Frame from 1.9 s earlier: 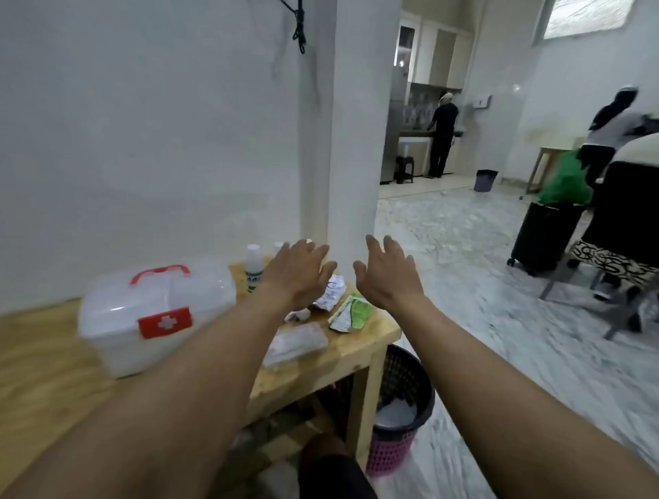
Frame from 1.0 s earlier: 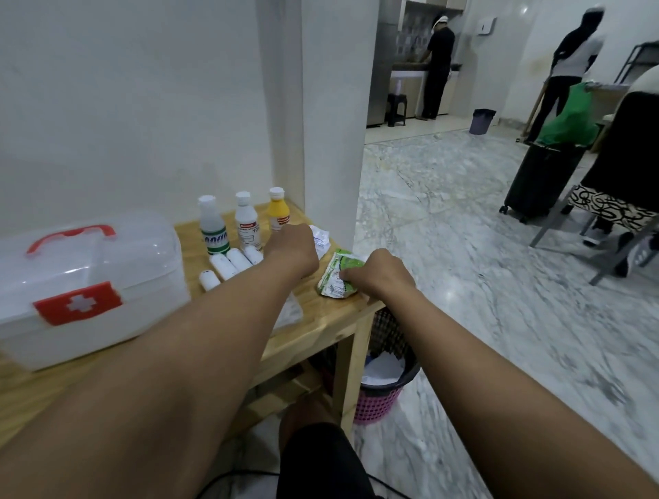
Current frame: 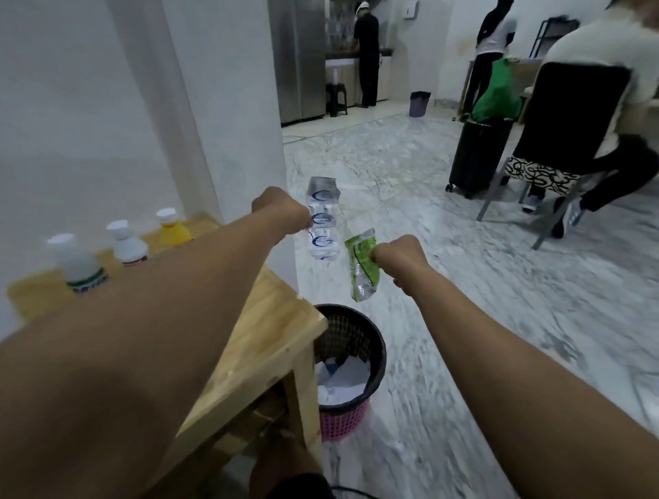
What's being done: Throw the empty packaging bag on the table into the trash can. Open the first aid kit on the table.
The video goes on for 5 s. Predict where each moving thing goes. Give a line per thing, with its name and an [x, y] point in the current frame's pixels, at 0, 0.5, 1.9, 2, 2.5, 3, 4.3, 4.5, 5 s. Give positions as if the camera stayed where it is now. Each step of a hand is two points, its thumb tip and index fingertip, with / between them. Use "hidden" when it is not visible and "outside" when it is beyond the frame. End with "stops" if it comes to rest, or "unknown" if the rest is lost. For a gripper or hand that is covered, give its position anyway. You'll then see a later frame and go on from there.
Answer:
white and blue empty wrapper: [323, 218] [345, 264] [322, 368] [322, 368] hidden hidden hidden hidden hidden
green empty wrapper: [362, 264] [364, 289] [337, 374] [337, 374] hidden hidden hidden hidden hidden
left hand: [309, 223]/[296, 223] [333, 271]/[325, 263] [318, 242]/[306, 237] [305, 230]/[291, 223] [119, 213]/[118, 178] outside outside outside outside
right hand: [378, 257]/[391, 253] [377, 291]/[385, 289] [351, 259]/[356, 262] [341, 240]/[349, 241] [211, 205]/[222, 177] outside outside outside outside

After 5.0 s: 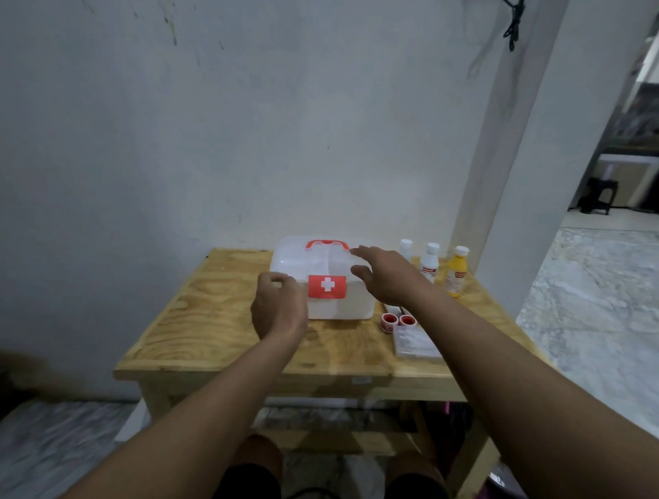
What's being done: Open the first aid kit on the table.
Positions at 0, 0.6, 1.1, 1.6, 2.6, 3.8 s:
clear first aid kit lid with red handle: [322, 257] [317, 259] [313, 258] [313, 256] [307, 250] [305, 207]
left hand: [281, 278]/[281, 274] [295, 276]/[273, 242] [293, 274]/[270, 240] [306, 294]/[308, 242] [295, 251]/[295, 246] [262, 209]/[263, 239]
right hand: [354, 265]/[352, 245] [350, 272]/[360, 246] [343, 304]/[357, 250] [342, 302]/[358, 247] [339, 301]/[361, 254] [357, 209]/[352, 221]

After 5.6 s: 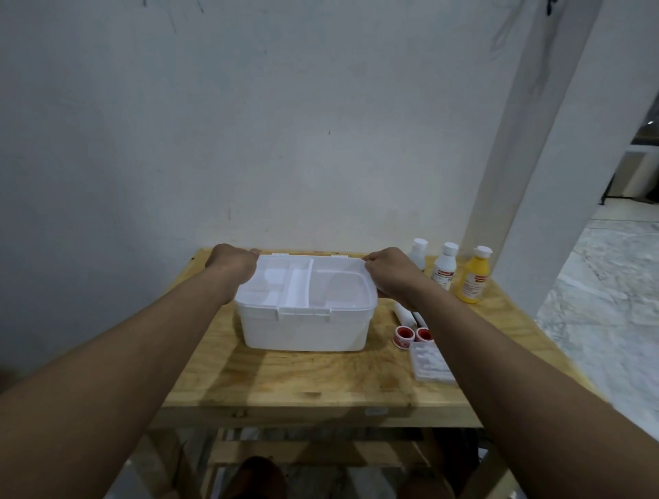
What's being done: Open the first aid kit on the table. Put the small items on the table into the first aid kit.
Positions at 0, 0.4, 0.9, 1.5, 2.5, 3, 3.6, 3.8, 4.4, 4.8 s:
flat clear plastic packet: [431, 361] [431, 361] [434, 360] [443, 347] [355, 284] hidden hidden hidden hidden hidden
left hand: [254, 251]/[232, 264] [316, 258]/[304, 246] [341, 308]/[324, 275] [340, 308]/[323, 274] [289, 282]/[278, 259] [284, 285]/[276, 264] [282, 285]/[276, 270] [281, 287]/[275, 270] [284, 283]/[279, 263] [357, 278]/[346, 259]
right hand: [369, 269]/[365, 274] [387, 270]/[386, 257] [463, 379]/[452, 334] [458, 377]/[465, 344] [326, 281]/[357, 273] [313, 308]/[337, 298] [329, 303]/[334, 299] [314, 311]/[324, 303] [329, 287]/[331, 290] [400, 256]/[383, 254]

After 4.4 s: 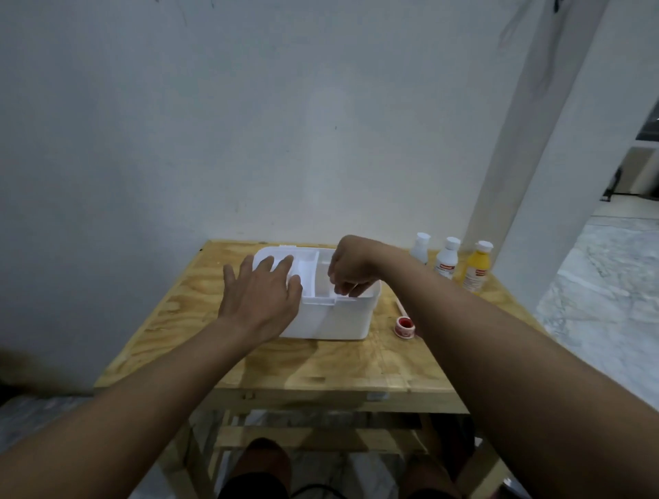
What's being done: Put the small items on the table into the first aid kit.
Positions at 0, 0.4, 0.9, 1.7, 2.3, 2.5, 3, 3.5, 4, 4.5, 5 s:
red and white tape roll: [405, 327] [405, 327] [412, 327] [425, 326] [351, 261] [303, 256] [264, 278] [262, 284] stops
red and white tape roll: [427, 328] [427, 328] [427, 328] [443, 326] [404, 269] [358, 261] [296, 268] [282, 274] [278, 281] stops
left hand: [292, 274]/[287, 254] [362, 269]/[352, 251] [438, 335]/[405, 319] [425, 322]/[407, 321] [363, 258]/[344, 255] [316, 253]/[300, 249] [273, 281]/[259, 272] [263, 285]/[256, 274] [261, 284]/[250, 277] [288, 248]/[281, 243] [432, 268]/[430, 258]
right hand: [335, 278]/[337, 281] [405, 249]/[388, 247] [443, 319]/[441, 298] [440, 329]/[448, 321] [397, 275]/[404, 270] [347, 267]/[357, 261] [284, 272]/[297, 262] [274, 281]/[281, 266] [281, 287]/[284, 274] [335, 255]/[324, 247] [430, 271]/[421, 261]

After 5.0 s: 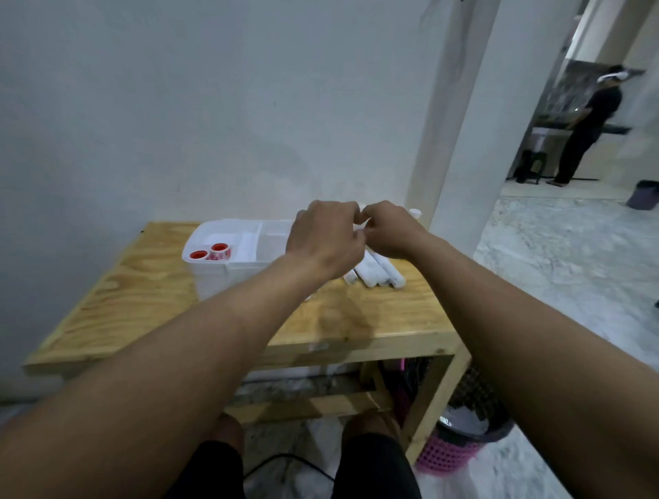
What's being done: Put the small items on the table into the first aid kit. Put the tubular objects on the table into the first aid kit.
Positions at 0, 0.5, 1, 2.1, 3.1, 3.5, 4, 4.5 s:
short white gauze roll: [350, 276] hidden hidden [352, 213] hidden hidden hidden [215, 233]
long white gauze roll: [389, 271] [389, 271] [398, 270] [399, 235] [251, 242] [246, 247] stops
left hand: [358, 226]/[359, 219] [352, 269]/[345, 255] [354, 260]/[340, 258] [351, 211]/[340, 229] [202, 226]/[194, 227] [203, 226]/[196, 226] [212, 215]/[205, 219] [310, 205]/[306, 180]
right hand: [362, 233]/[355, 226] [404, 259]/[396, 249] [396, 271]/[399, 265] [399, 239]/[401, 221] [247, 233]/[258, 233] [246, 236]/[254, 237] [274, 216]/[270, 221] [367, 228]/[364, 221]

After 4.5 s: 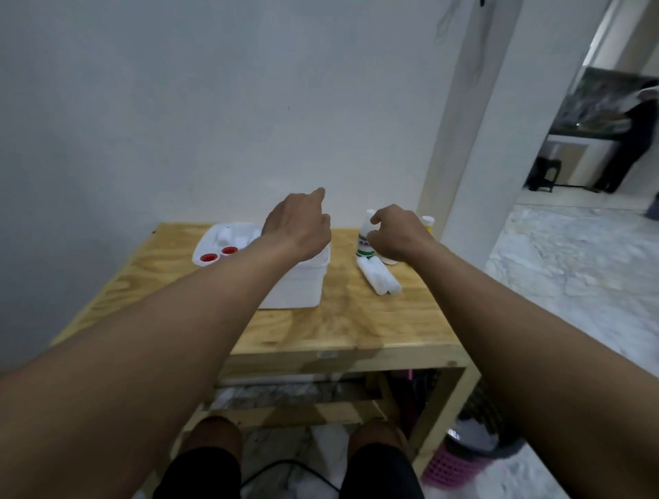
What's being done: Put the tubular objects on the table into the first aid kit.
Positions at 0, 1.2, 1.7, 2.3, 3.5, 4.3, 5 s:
long white gauze roll: [372, 275] [376, 287] [386, 249] [302, 207] [282, 231] [285, 255] [285, 261]
long white gauze roll: [385, 275] [398, 278] [414, 259] [346, 213] [306, 239] [306, 256] [306, 258]
left hand: [322, 211]/[319, 185] [376, 271]/[367, 264] [388, 236]/[379, 245] [307, 207]/[310, 203] [284, 219]/[292, 205] [289, 258]/[295, 248] [290, 252]/[295, 251]
right hand: [379, 235]/[376, 228] [400, 280]/[407, 281] [414, 262]/[422, 254] [348, 226]/[342, 220] [305, 232]/[304, 221] [311, 254]/[299, 251] [307, 251]/[304, 258]

